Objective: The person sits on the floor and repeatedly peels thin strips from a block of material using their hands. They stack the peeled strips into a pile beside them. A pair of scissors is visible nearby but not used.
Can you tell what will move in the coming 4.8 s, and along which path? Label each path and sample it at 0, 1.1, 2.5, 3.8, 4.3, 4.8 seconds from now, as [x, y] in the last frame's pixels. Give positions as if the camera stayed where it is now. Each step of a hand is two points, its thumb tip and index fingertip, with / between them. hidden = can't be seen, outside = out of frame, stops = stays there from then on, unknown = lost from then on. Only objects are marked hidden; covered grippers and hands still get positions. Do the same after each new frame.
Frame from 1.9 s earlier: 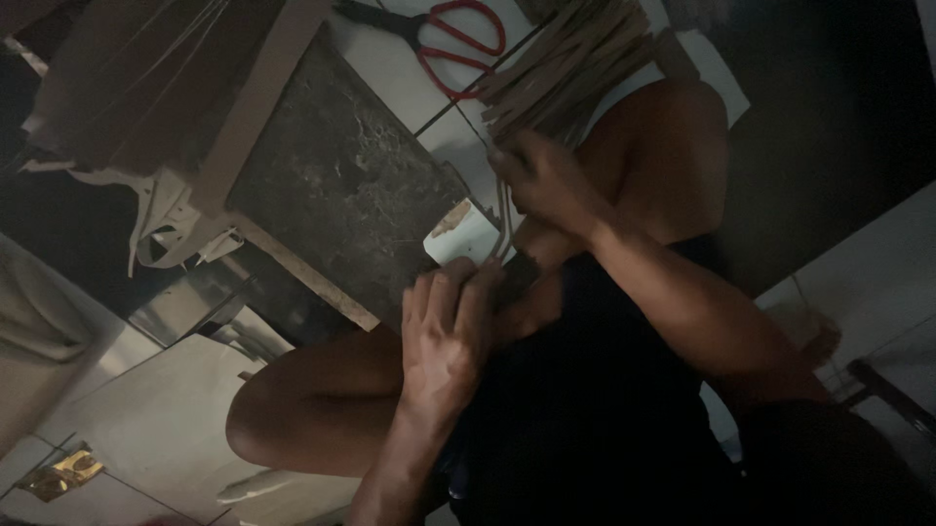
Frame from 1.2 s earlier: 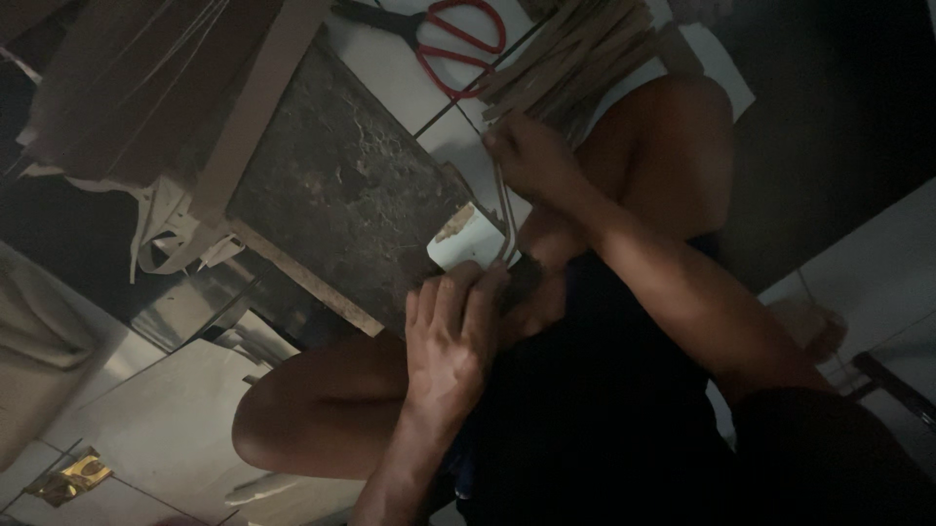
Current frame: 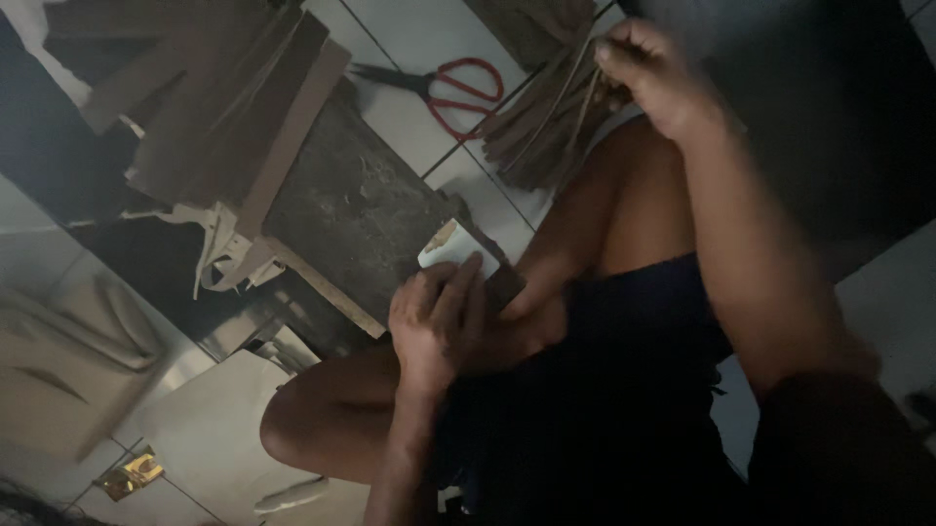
brown strip with pale backing: [585, 105] [548, 104] stops
brown strip with pale backing: [294, 137] [417, 253] [436, 309] [488, 247] [499, 228] [512, 197]
left hand: [473, 279]/[475, 254] [403, 295]/[412, 254] [486, 299]/[456, 257] [459, 292]/[463, 262] [459, 292]/[466, 264] [468, 287]/[470, 258]
right hand: [603, 53]/[600, 58] [602, 136]/[601, 122] [469, 228]/[466, 224] [482, 177]/[495, 178] [500, 155]/[504, 157] [523, 122]/[533, 104]

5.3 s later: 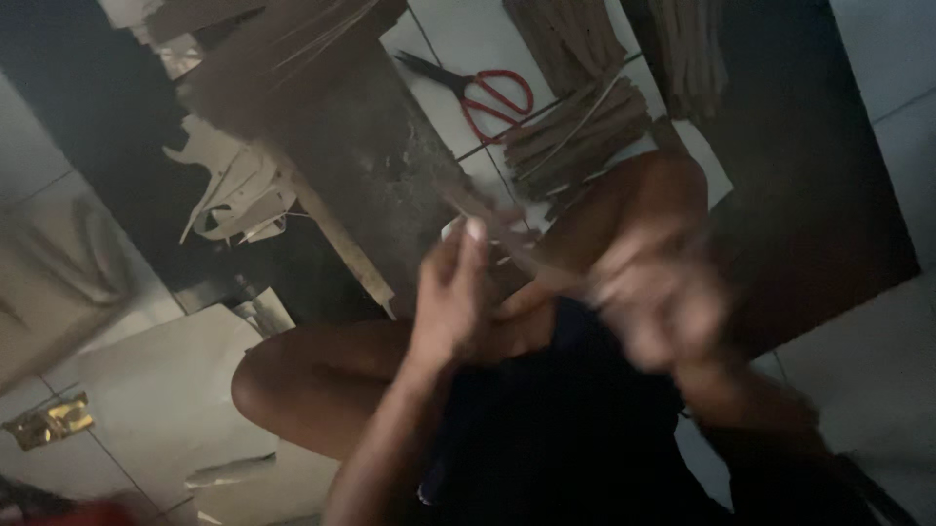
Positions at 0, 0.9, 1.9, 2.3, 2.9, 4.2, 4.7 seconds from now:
brown strip with pale backing: [529, 260] [435, 273] [454, 299] [467, 291] [505, 262] [505, 241] [531, 187]
left hand: [484, 231]/[504, 215] [479, 264]/[480, 243] [487, 289]/[492, 248] [482, 295]/[490, 256] [478, 283]/[490, 253] [486, 274]/[495, 254] [499, 274]/[511, 247]
right hand: [607, 301]/[599, 291] [517, 241]/[497, 232] [509, 220]/[504, 224] [508, 214]/[509, 224] [504, 196]/[507, 214] [513, 178]/[512, 182] [576, 103]/[578, 101]

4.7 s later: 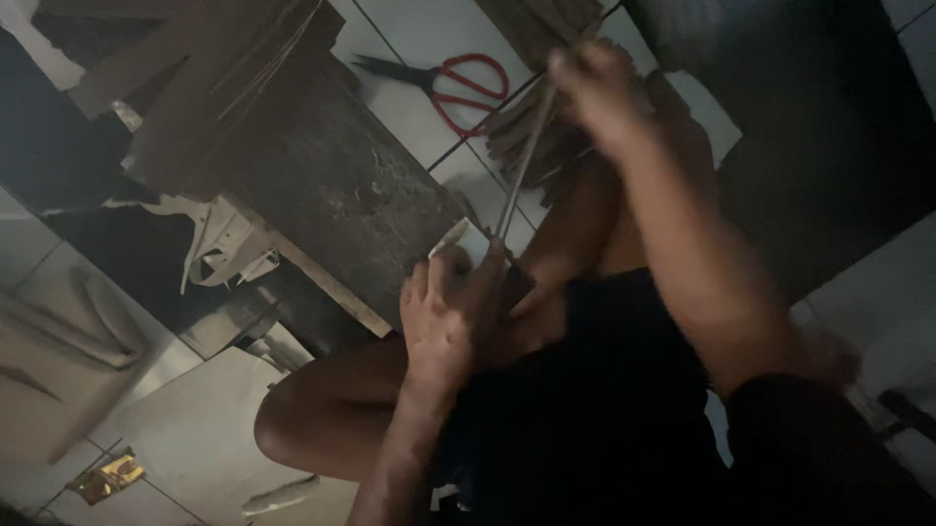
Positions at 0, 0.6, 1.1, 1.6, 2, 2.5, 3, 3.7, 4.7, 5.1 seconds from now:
brown strip with pale backing: [525, 158] [532, 130] stops
brown strip with pale backing: hidden hidden [250, 114] [414, 293] [397, 313] [403, 319] [428, 313] [467, 265] [504, 224] [525, 198]
left hand: [490, 272]/[498, 242] [348, 225]/[330, 187] [292, 154]/[269, 100] [417, 349]/[410, 305] [448, 294]/[443, 266] [444, 310]/[453, 275] [465, 299]/[466, 264] [457, 299]/[460, 262] [463, 297]/[468, 264] [470, 298]/[473, 262]
right hand: [558, 59]/[561, 54] [636, 59]/[638, 29] [646, 129]/[647, 120] [500, 250]/[485, 231] [498, 261]/[464, 243] [501, 258]/[472, 260] [479, 223]/[486, 229] [496, 200]/[497, 202] [525, 147]/[530, 146] [571, 104]/[589, 90]

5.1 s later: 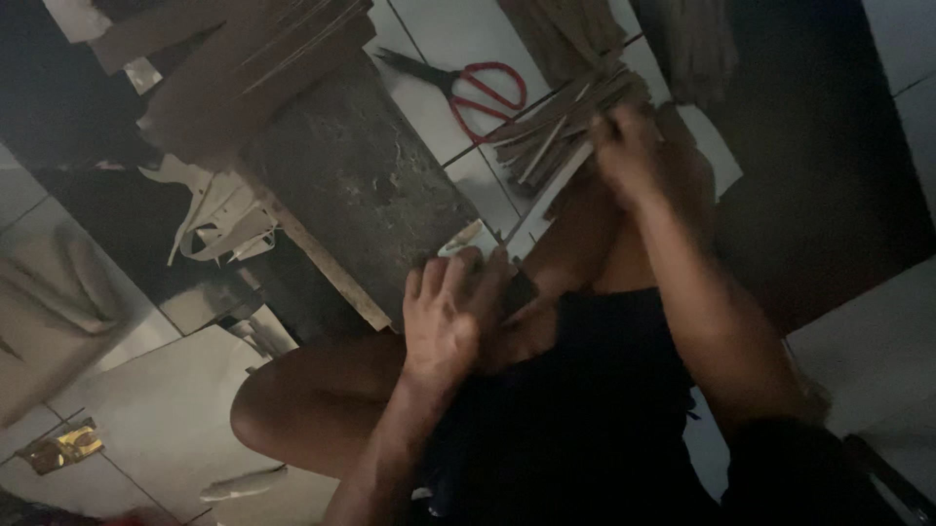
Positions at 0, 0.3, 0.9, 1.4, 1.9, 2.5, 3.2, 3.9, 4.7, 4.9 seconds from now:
brown strip with pale backing: [550, 197] [605, 208] [401, 350] [370, 359] [374, 343] [434, 313] [471, 270] [506, 219] [521, 203] [529, 197]
left hand: [495, 286]/[504, 249] [498, 273]/[503, 237] [456, 298]/[473, 254] [477, 279]/[478, 255] [463, 292]/[491, 257] [504, 308]/[500, 258] [488, 289]/[503, 261] [491, 286]/[504, 255] [496, 286]/[510, 254] [503, 295]/[510, 264]
right hand: [598, 114]/[614, 103] [726, 119]/[720, 114] [520, 256]/[503, 235] [515, 251]/[492, 242] [526, 255]/[506, 251] [517, 222]/[514, 228] [522, 206]/[523, 214] [527, 182]/[530, 191] [549, 163]/[553, 169] [555, 145]/[561, 144]

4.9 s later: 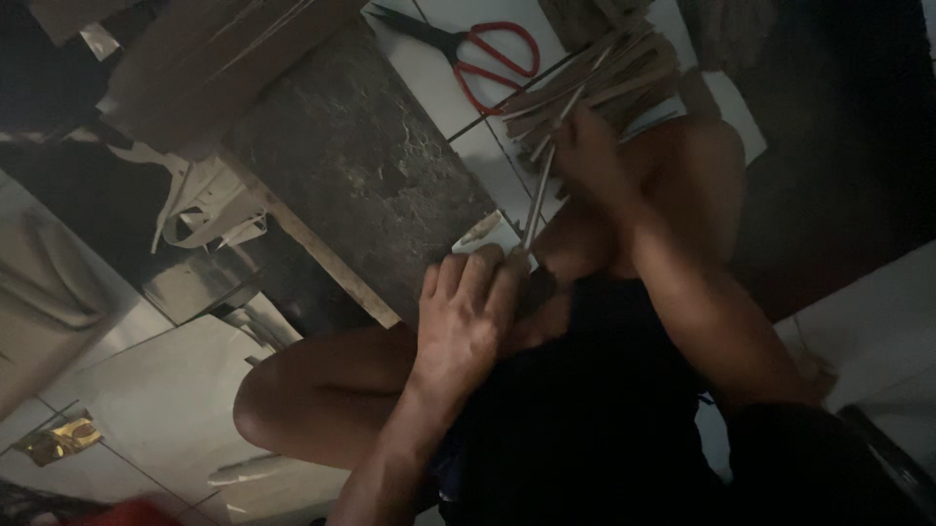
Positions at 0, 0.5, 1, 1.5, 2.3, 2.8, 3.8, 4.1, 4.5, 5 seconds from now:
brown strip with pale backing: [540, 193] [662, 141] [628, 127] [628, 127] hidden hidden hidden hidden hidden hidden
brown strip with pale backing: hidden hidden hidden [246, 44] [408, 196] [394, 197] [385, 215] stops
brown strip with pale backing: hidden hidden hidden hidden [402, 211] [389, 212] [428, 290] [428, 294] [449, 296] [467, 280]
left hand: [506, 291]/[513, 257] [494, 286]/[508, 242] [349, 173]/[307, 117] [278, 120]/[255, 50] [413, 230]/[409, 196] [402, 223]/[387, 188] [493, 269]/[486, 238] [488, 290]/[496, 255] [512, 280]/[510, 238] [499, 281]/[505, 243]
right hand: [555, 118]/[561, 115] [670, 59]/[666, 62] [671, 97]/[688, 39] [673, 90]/[680, 84] [639, 143]/[646, 132] [620, 160]/[619, 145] [542, 226]/[509, 217] [534, 226]/[512, 232] [528, 204]/[522, 202] [534, 186]/[528, 191]

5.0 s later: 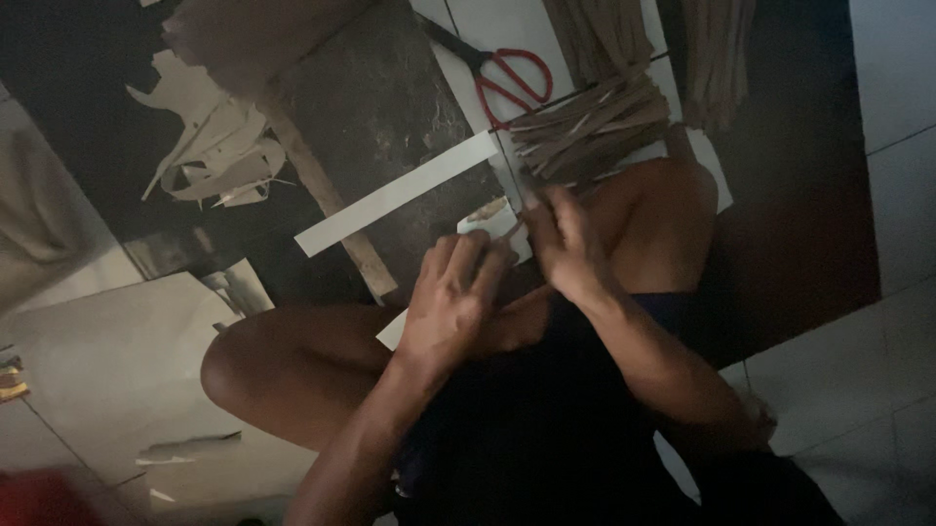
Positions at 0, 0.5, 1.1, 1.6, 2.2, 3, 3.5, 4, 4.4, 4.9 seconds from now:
brown strip with pale backing: [456, 278] [512, 247] [537, 216] [549, 203] [559, 260] [430, 287] [428, 290] [452, 292] [462, 282] [488, 267]
left hand: [490, 280]/[502, 243] [490, 281]/[504, 246] [500, 286]/[509, 249] [502, 278]/[515, 249] [500, 239]/[503, 208] [483, 287]/[494, 252] [479, 295]/[501, 259] [498, 281]/[515, 243] [495, 290]/[508, 252] [496, 288]/[510, 250]
right hand: [530, 202]/[523, 209] [543, 182]/[539, 184] [560, 156]/[554, 164] [587, 139]/[589, 140] [652, 295]/[667, 280] [534, 253]/[515, 237] [540, 253]/[520, 248] [529, 222]/[525, 221] [528, 215]/[524, 223] [533, 204]/[530, 217]

